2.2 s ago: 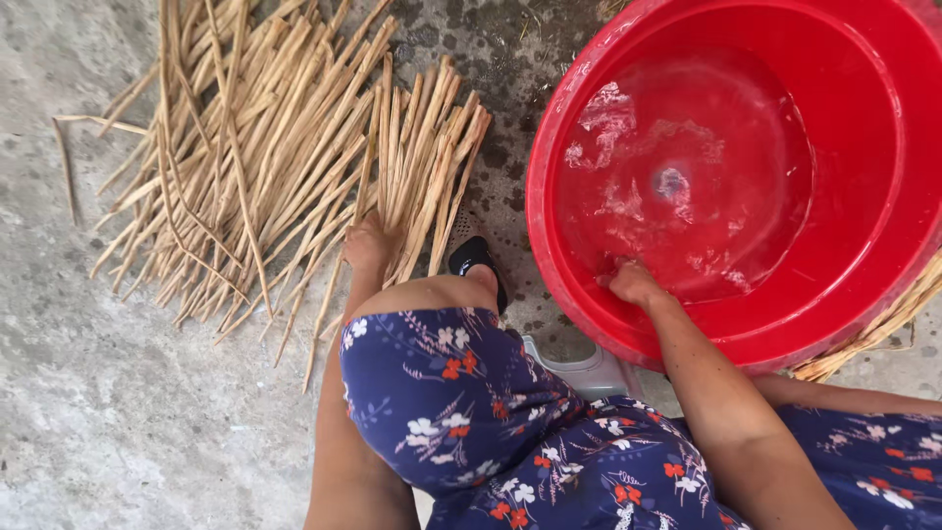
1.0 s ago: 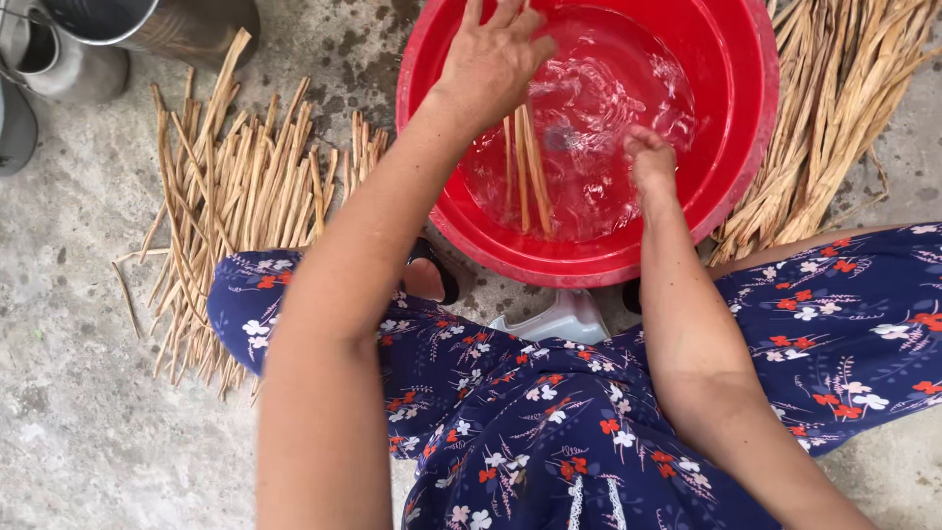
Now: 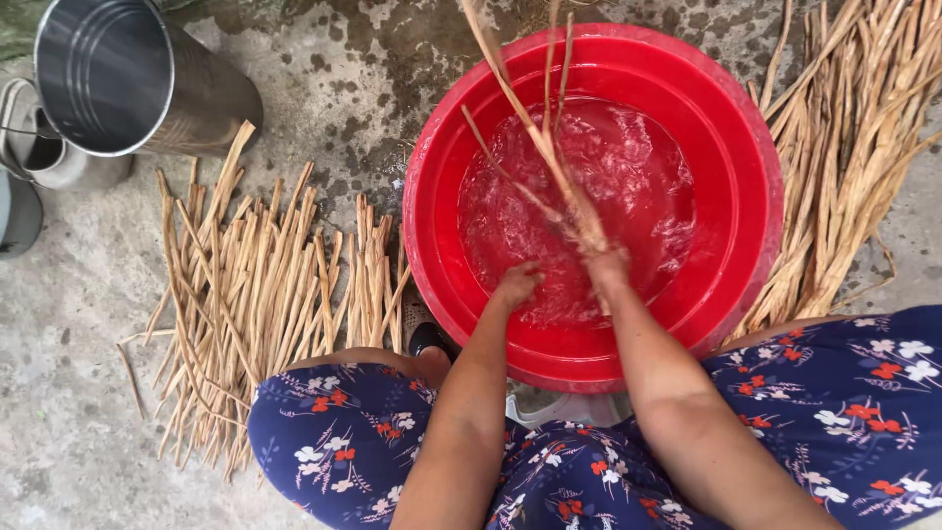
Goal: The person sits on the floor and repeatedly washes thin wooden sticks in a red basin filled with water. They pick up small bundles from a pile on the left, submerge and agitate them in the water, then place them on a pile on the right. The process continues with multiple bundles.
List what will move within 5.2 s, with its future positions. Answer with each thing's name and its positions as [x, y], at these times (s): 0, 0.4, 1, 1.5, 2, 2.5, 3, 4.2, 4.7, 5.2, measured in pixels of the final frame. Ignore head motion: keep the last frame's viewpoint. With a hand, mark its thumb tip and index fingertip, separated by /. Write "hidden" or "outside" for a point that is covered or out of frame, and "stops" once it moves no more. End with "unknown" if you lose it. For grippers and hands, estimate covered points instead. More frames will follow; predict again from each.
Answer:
bundle of thin tan sticks: [552, 159] [561, 190] [586, 159] [621, 206] [567, 135] [677, 219] [594, 114] [580, 185] [641, 200] [679, 143]
left hand: [551, 267]/[551, 255] [562, 264]/[558, 260] [568, 221]/[564, 241] [547, 281]/[542, 267] [489, 210]/[483, 184] [608, 327]/[583, 295] [524, 218]/[529, 212] [569, 264]/[550, 247] [555, 278]/[547, 260] [574, 243]/[562, 179]
right hand: [579, 240]/[585, 240] [552, 265]/[541, 269] [554, 247]/[538, 213] [626, 158]/[617, 160] [655, 137]/[599, 150] [734, 123]/[707, 129] [663, 119]/[608, 119] [568, 179]/[553, 180] [753, 142]/[698, 137] [669, 125]/[645, 124]

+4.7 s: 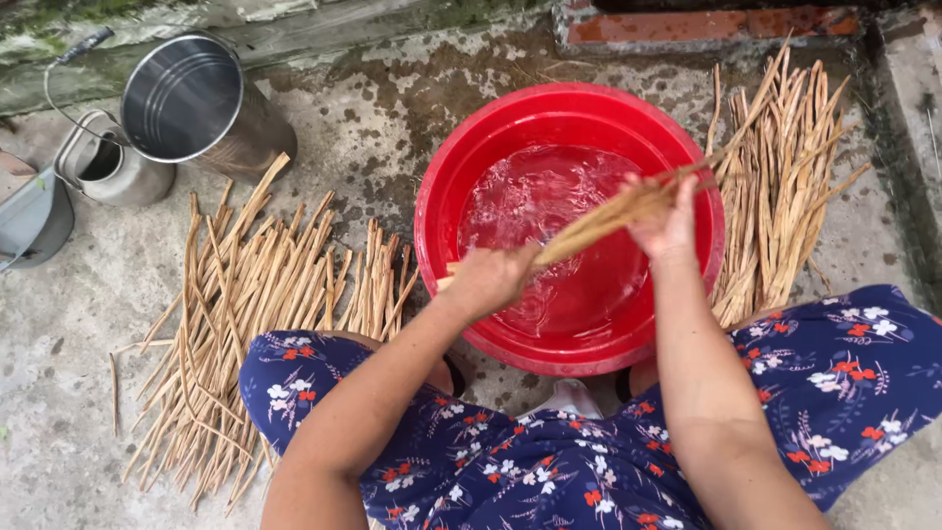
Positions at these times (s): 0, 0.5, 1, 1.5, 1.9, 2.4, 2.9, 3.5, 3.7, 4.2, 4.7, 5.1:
bundle of thin tan sticks: [611, 216] [637, 174] [588, 178] [585, 165] [629, 175] [594, 190] [592, 205] [612, 206] [625, 214] [616, 214] [544, 166] [552, 194]
left hand: [542, 276]/[535, 261] [557, 241]/[547, 200] [559, 162]/[588, 161] [561, 159]/[576, 153] [605, 180]/[619, 176] [568, 163]/[597, 170] [588, 192]/[606, 204] [611, 218]/[612, 250] [618, 230]/[613, 258] [608, 233]/[608, 253] [516, 138]/[528, 123] [538, 177]/[574, 199]
right hand: [693, 176]/[653, 174] [628, 160]/[611, 160] [586, 155]/[597, 136] [587, 150]/[583, 139] [633, 116]/[604, 139] [591, 144]/[607, 117] [604, 144]/[605, 128] [635, 131]/[620, 125] [659, 110]/[630, 132] [675, 125]/[644, 134] [541, 189]/[528, 208] [562, 193]/[551, 180]

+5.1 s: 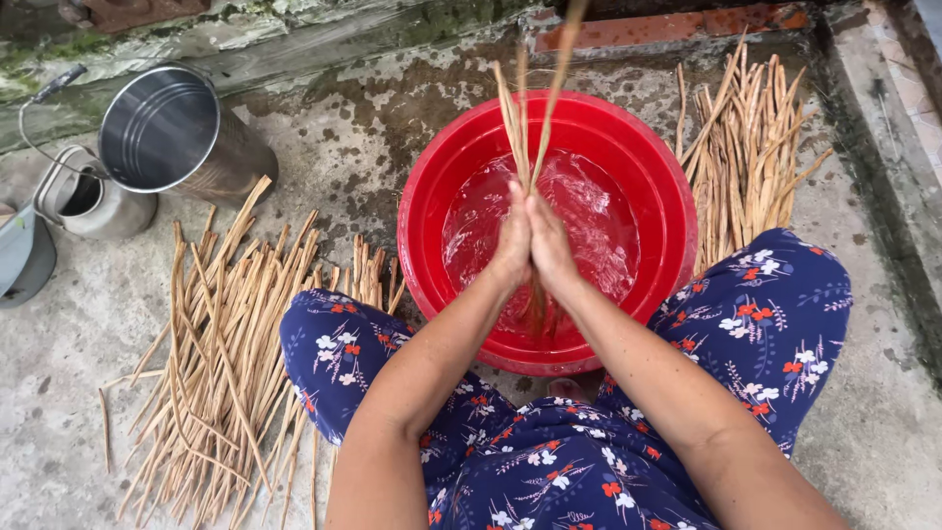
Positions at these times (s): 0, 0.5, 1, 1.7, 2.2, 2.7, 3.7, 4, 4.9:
bundle of thin tan sticks: [528, 199] [534, 212] [485, 190] [532, 187] [476, 179] [515, 169] [496, 164] [529, 181] [594, 191]
left hand: [513, 183]/[550, 202] [523, 195]/[544, 200] [467, 142]/[494, 149] [512, 195]/[548, 210] [483, 168]/[498, 170] [517, 192]/[539, 191] [541, 214]/[545, 209] [564, 244]/[563, 266] [585, 272]/[580, 301]
right hand: [537, 197]/[527, 186] [539, 198]/[543, 175] [502, 230]/[504, 201] [540, 201]/[533, 185] [517, 224]/[508, 214] [522, 223]/[514, 215] [562, 206]/[530, 210] [545, 207]/[535, 204] [593, 181]/[564, 191]

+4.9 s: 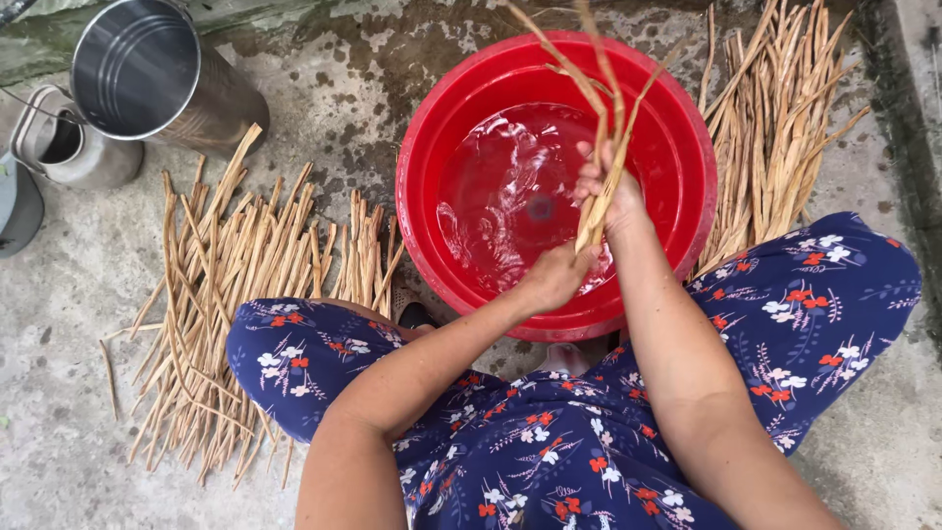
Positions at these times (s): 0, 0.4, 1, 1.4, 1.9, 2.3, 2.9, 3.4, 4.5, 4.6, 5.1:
bundle of thin tan sticks: [608, 147] [578, 146] [567, 172] [560, 171] [571, 181] [599, 219] [617, 253] [543, 189] [509, 183] [525, 198] [522, 165]
left hand: [593, 236]/[585, 265] [567, 223]/[565, 266] [525, 165]/[538, 166] [550, 165]/[565, 173] [570, 187]/[581, 217] [599, 225]/[603, 222] [623, 263]/[615, 249] [562, 187]/[572, 185] [527, 242]/[527, 248] [533, 267]/[532, 265] [516, 214]/[540, 229]
right hand: [607, 136]/[575, 146] [563, 154]/[546, 148] [570, 138]/[552, 147] [569, 143]/[570, 120] [582, 133]/[557, 122] [623, 112]/[595, 143] [662, 137]/[645, 137] [717, 124]/[654, 107] [523, 250]/[520, 253] [529, 263]/[530, 272] [523, 231]/[521, 226]

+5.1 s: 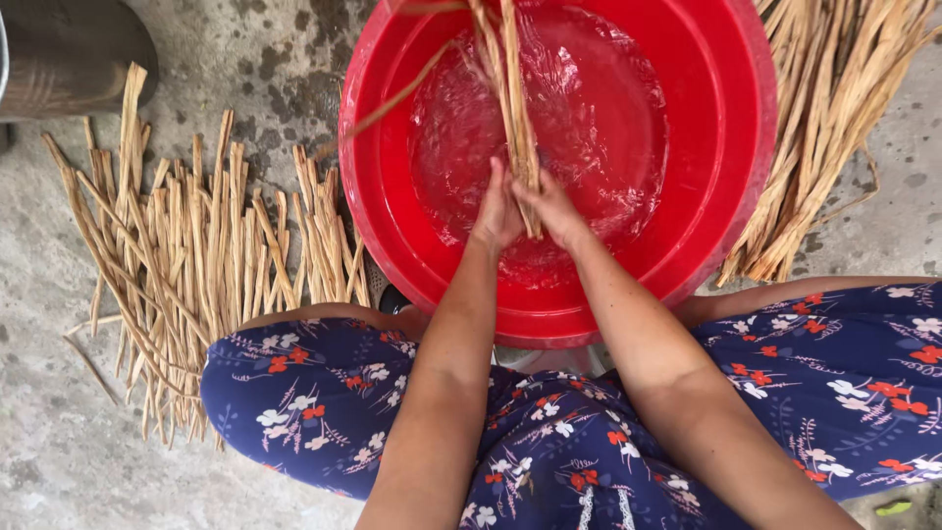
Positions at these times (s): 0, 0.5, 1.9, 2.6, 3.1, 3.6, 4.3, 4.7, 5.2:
bundle of thin tan sticks: [508, 81] [526, 93] [464, 137] outside [832, 113] hidden hidden hidden hidden
bundle of thin tan sticks: hidden hidden hidden hidden hidden hidden [282, 235] [191, 258] [252, 162]
left hand: [504, 154]/[534, 162] [529, 189]/[513, 196] [503, 172]/[503, 172] unknown
right hand: [514, 177]/[511, 165] [579, 196]/[577, 183] [494, 261]/[488, 242] outside [759, 212]/[796, 206] [796, 73]/[804, 47] [556, 171]/[543, 160] [534, 175]/[519, 164] [615, 120]/[612, 101]

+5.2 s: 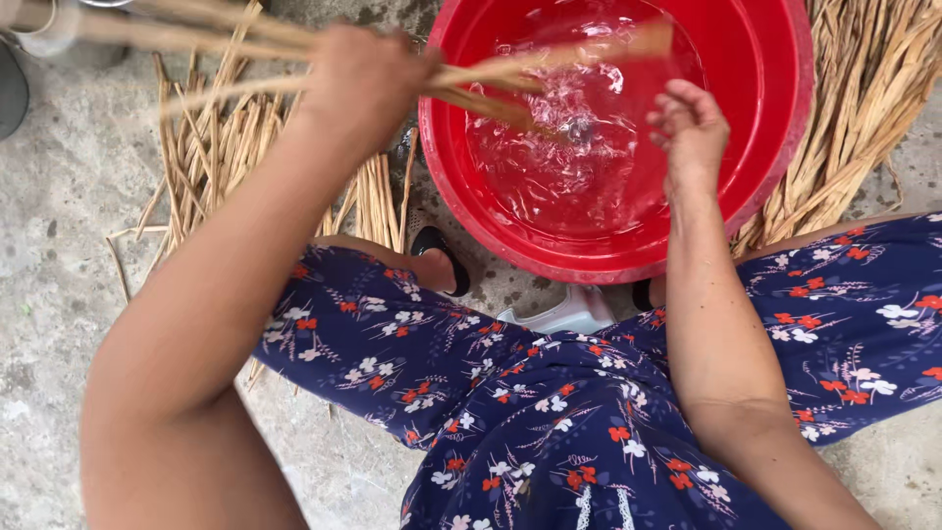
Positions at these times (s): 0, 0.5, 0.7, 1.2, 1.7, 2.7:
bundle of thin tan sticks: [375, 62] [505, 103] [496, 108] [488, 65] [621, 102] [634, 44]
left hand: [395, 92]/[418, 60] [516, 166]/[479, 166] [556, 154]/[539, 152] [525, 117]/[527, 124] [520, 141]/[502, 144] [575, 148]/[564, 146]
right hand: [670, 101]/[669, 85] [604, 138]/[630, 105] [565, 151]/[588, 124] [553, 178]/[555, 174] [641, 152]/[650, 152] [567, 103]/[570, 106]

